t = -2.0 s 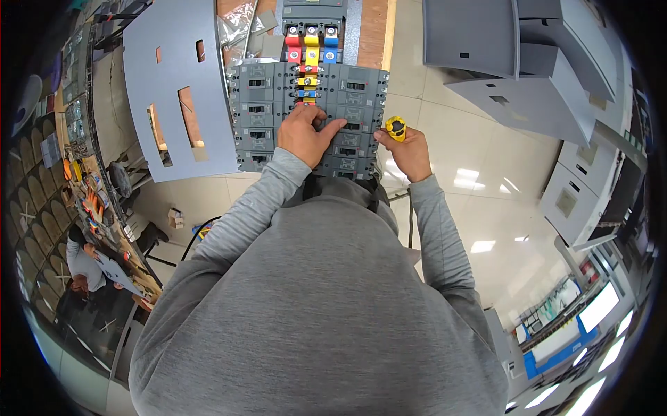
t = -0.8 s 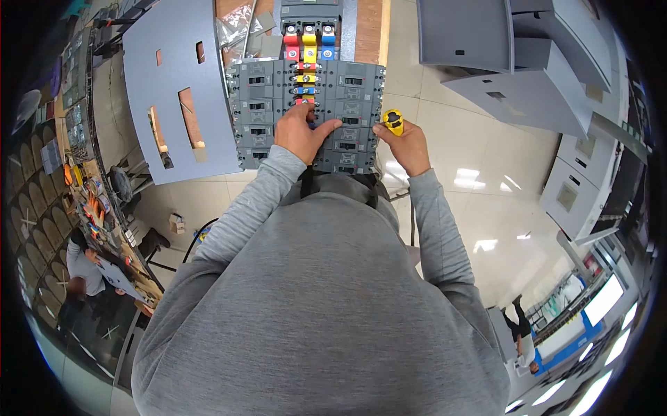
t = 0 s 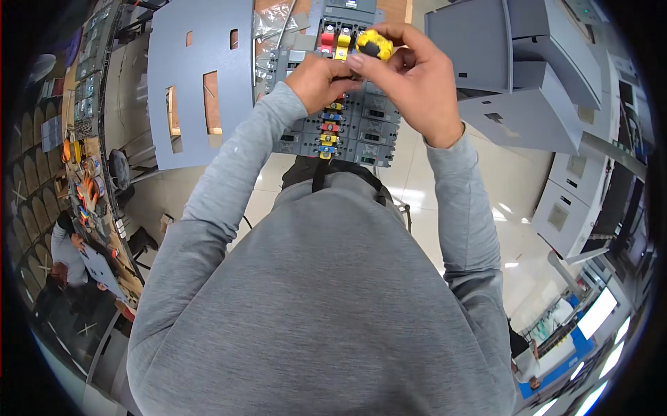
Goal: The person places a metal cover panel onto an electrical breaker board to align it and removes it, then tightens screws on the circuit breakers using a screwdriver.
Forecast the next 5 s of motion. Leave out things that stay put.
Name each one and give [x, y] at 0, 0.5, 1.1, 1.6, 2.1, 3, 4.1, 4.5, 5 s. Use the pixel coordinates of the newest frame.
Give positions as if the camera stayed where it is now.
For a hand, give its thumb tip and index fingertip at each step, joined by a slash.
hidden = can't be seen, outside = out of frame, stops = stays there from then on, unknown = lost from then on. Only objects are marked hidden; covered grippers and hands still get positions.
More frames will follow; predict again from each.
yellow and black screwdriver: [367, 50] [357, 80] [350, 95] [359, 94] [354, 111] [344, 121] [424, 136] [446, 121] [391, 75]
left hand: [356, 88]/[357, 79] [349, 93]/[351, 88] [352, 101]/[348, 92] [346, 109]/[349, 101] [339, 112]/[341, 108] [337, 118]/[338, 112] [388, 163]/[389, 120] [384, 162]/[389, 121] [363, 95]/[362, 83]
right hand: [353, 66]/[374, 42] [332, 93]/[373, 75] [347, 105]/[358, 83] [342, 106]/[378, 86] [339, 122]/[365, 99] [352, 135]/[336, 106] [429, 126]/[442, 121] [443, 113]/[445, 110] [381, 77]/[396, 31]

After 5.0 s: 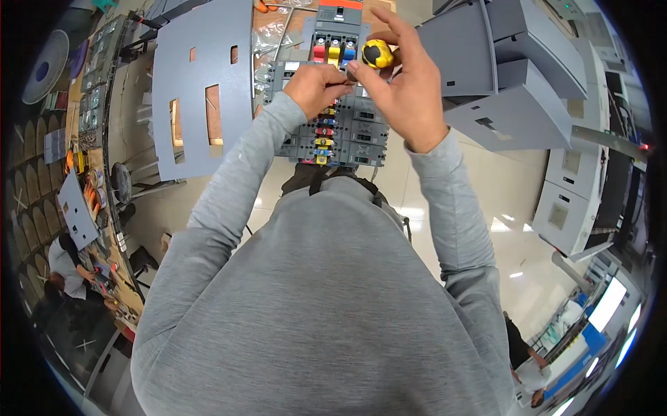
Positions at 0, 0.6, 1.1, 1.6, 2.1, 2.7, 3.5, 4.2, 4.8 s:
yellow and black screwdriver: [369, 60] [345, 79] [343, 89] [347, 82] [344, 81] [344, 83] [336, 94] [334, 81] [427, 25]
left hand: [351, 92]/[350, 82] [341, 99]/[336, 95] [342, 100]/[336, 93] [388, 159]/[382, 126] [388, 157]/[381, 127] unknown
right hand: [362, 63]/[370, 24] [348, 87]/[345, 61] [358, 93]/[347, 71] [348, 95]/[363, 74] [351, 96]/[357, 75] [335, 84]/[362, 68] [345, 98]/[347, 76] [323, 85]/[349, 79] [389, 28]/[418, 12]

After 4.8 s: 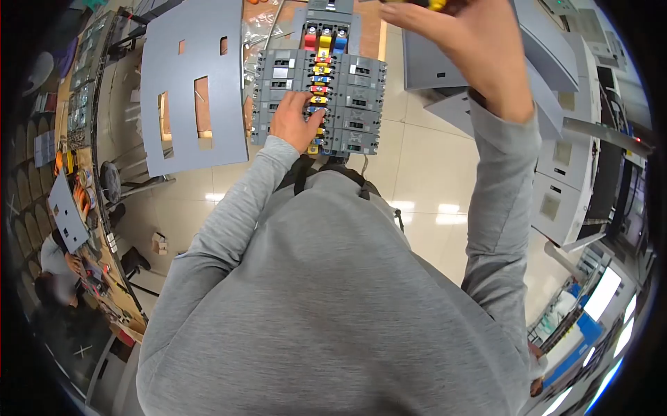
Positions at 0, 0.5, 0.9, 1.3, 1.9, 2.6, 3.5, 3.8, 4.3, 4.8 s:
yellow and black screwdriver: [425, 3] [427, 107] [400, 105] [399, 105] [399, 105] [399, 106] [399, 105] [399, 105] [399, 105] [422, 94]
left hand: [322, 113]/[311, 99] [350, 112]/[323, 87] [352, 108]/[323, 86] [354, 108]/[325, 90] [345, 113]/[324, 91] [340, 112]/[325, 91] [332, 106]/[324, 102] [331, 106]/[324, 103] [330, 107]/[323, 104] [337, 111]/[334, 98]
right hand: [388, 4]/outside [410, 104]/[414, 108] [381, 103]/[383, 104] [380, 105]/[382, 105] [380, 106]/[382, 107] [380, 106]/[382, 110] [381, 106]/[384, 110] [380, 107]/[384, 111] [381, 106]/[386, 113] [416, 72]/[420, 70]

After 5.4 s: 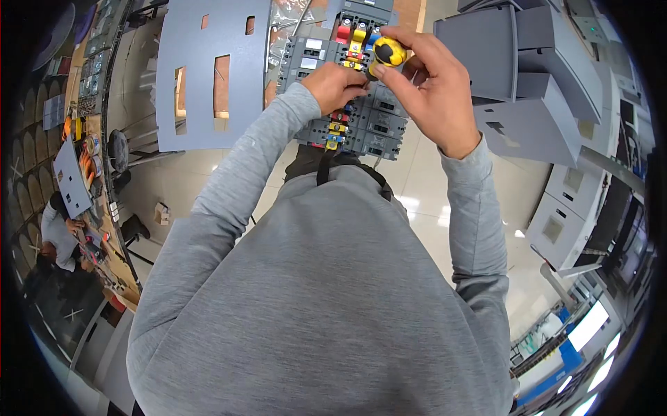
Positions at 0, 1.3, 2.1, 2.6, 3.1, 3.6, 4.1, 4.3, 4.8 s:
yellow and black screwdriver: [381, 60] [377, 79] [366, 99] [363, 92] [435, 131] [421, 137] [415, 138] [418, 142] [422, 154]
left hand: [364, 94]/[364, 85] [358, 99]/[364, 93] [361, 104]/[354, 98] [356, 102]/[353, 96] [378, 130]/[348, 117] [373, 127]/[344, 116] [395, 137]/[360, 117] [388, 134]/[348, 111] [389, 134]/[348, 111]
right hand: [387, 74]/[388, 37] [372, 90]/[386, 70] [379, 109]/[381, 94] [353, 108]/[369, 84] [418, 132]/[426, 128] [402, 132]/[410, 131] [402, 135]/[411, 134] [402, 137]/[418, 134] [417, 140]/[417, 133]

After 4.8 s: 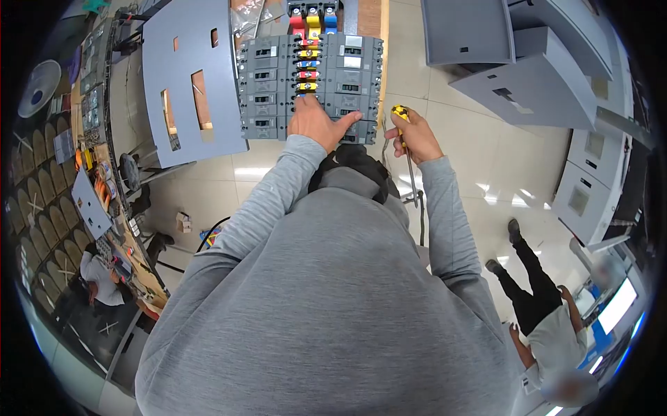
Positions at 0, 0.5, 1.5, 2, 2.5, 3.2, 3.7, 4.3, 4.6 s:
yellow and black screwdriver: [403, 133] [395, 126] [394, 138] [398, 146] [392, 133] [386, 136] [382, 141] stops
left hand: [357, 118]/[310, 101] [352, 123]/[308, 97] [343, 145]/[310, 117] [347, 146]/[311, 117] [346, 154]/[313, 129] [369, 140]/[363, 145] [270, 84]/[241, 75] stops
right hand: [393, 118]/[396, 111] [376, 125]/[385, 117] [379, 142]/[386, 129] [392, 133]/[394, 130] [366, 142]/[389, 111] [370, 136]/[373, 133] [378, 130]/[369, 137] stops

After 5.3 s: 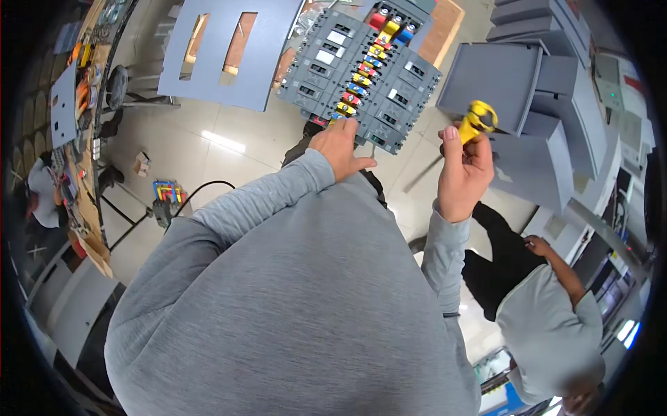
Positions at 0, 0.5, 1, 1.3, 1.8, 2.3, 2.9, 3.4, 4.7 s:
yellow and black screwdriver: [459, 137] [382, 164] [379, 136] [359, 129] [332, 123] [284, 25] [293, 29] stops
left hand: [370, 162]/[353, 130] [339, 160]/[348, 152] [340, 126]/[342, 95] [334, 127]/[341, 97] [330, 139]/[337, 97] [279, 39]/[276, 40] unknown
right hand: [450, 130]/[454, 126] [383, 158]/[399, 149] [382, 134]/[392, 135] [358, 125]/[368, 124] [337, 133]/[354, 116] unknown

